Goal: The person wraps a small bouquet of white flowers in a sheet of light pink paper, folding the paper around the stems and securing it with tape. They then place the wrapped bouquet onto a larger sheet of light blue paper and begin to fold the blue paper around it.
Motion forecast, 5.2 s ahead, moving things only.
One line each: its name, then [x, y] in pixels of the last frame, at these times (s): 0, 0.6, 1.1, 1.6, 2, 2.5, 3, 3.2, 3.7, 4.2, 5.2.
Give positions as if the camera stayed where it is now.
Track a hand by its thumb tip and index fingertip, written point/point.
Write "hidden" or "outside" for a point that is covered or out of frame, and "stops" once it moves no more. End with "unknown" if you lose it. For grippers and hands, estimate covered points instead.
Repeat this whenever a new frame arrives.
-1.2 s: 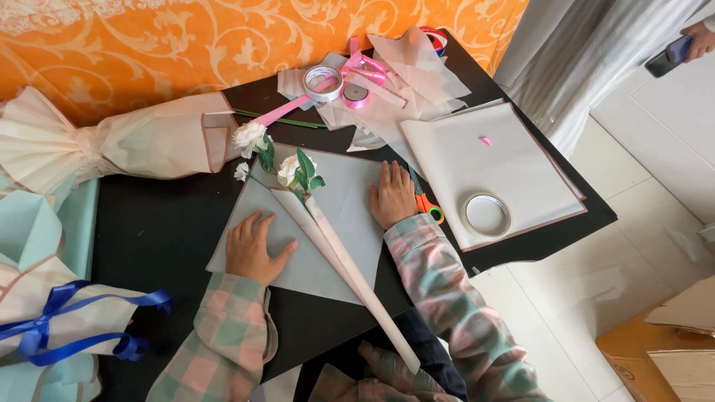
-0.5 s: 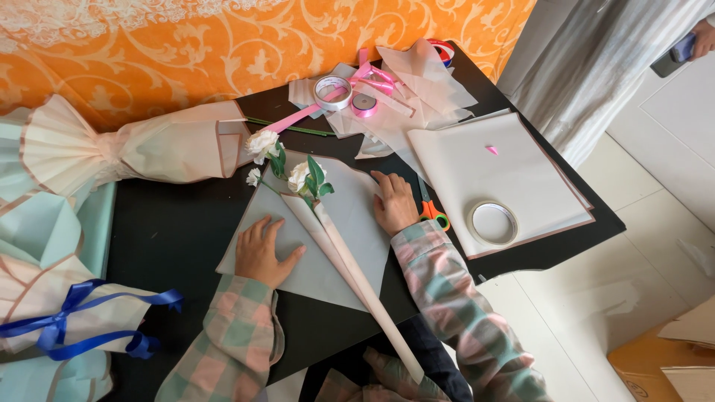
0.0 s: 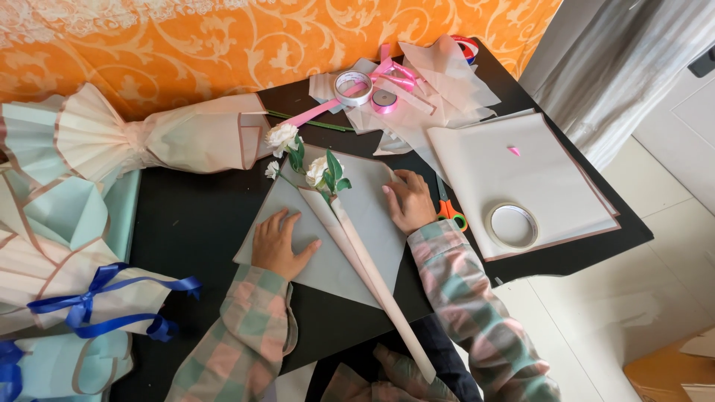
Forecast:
left hand: [317, 242]/[299, 215] [316, 241]/[298, 214] [316, 242]/[298, 214] [316, 241]/[299, 215] [317, 242]/[299, 215] [317, 241]/[298, 215] [317, 240]/[299, 214] [317, 241]/[298, 214] [316, 241]/[298, 215] [322, 250]/[303, 227] [348, 320]/[323, 282]
right hand: [386, 188]/[387, 189] [396, 184]/[391, 175] [402, 181]/[395, 167] [405, 185]/[399, 171] [405, 184]/[395, 181] [397, 192]/[386, 182] [410, 183]/[397, 167] [407, 186]/[395, 173] [382, 188]/[391, 180] [358, 232]/[367, 203] [367, 284]/[361, 259]

